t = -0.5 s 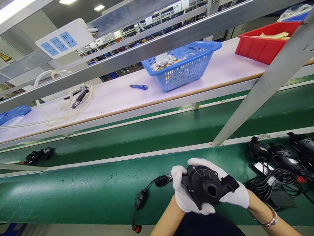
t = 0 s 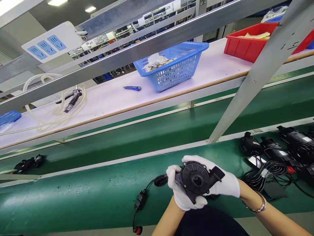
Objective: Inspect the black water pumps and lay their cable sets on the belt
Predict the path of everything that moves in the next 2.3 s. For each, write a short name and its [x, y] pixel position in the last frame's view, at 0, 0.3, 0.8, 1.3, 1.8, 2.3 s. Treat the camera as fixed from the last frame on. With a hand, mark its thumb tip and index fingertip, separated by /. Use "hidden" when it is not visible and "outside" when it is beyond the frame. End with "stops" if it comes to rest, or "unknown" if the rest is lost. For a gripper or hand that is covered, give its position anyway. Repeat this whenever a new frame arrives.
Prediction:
black water pump: [196, 180] [199, 182] [206, 183] [201, 171] [190, 121] [191, 125]
coiled black cable set: [161, 180] [161, 180] [161, 180] [161, 180] [170, 176] [153, 177]
right hand: [198, 195]/[185, 160] [201, 197]/[188, 161] [203, 190]/[189, 161] [196, 176]/[185, 162] [189, 126]/[192, 123] [204, 191]/[195, 176]

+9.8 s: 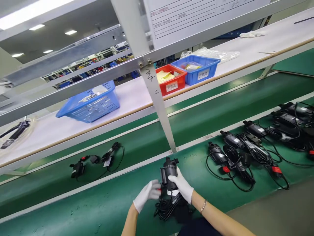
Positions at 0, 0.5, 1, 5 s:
black water pump: [170, 174] [123, 170] [61, 195] [141, 188]
coiled black cable set: [169, 205] [114, 225] stops
left hand: [154, 180]/[163, 185] [102, 168]/[119, 159] [26, 208]/[64, 173] [140, 190]/[145, 182]
right hand: [169, 177]/[170, 163] [139, 181]/[139, 167] [162, 180]/[174, 189] unknown

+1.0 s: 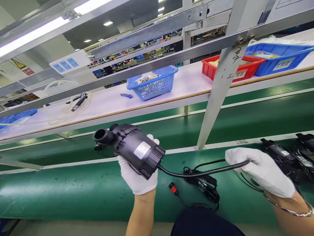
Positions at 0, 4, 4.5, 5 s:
black water pump: [135, 149] [189, 166] [190, 163] [200, 173]
left hand: [117, 150]/[134, 133] [188, 168]/[193, 163] [181, 156]/[199, 160] [204, 193]/[184, 163]

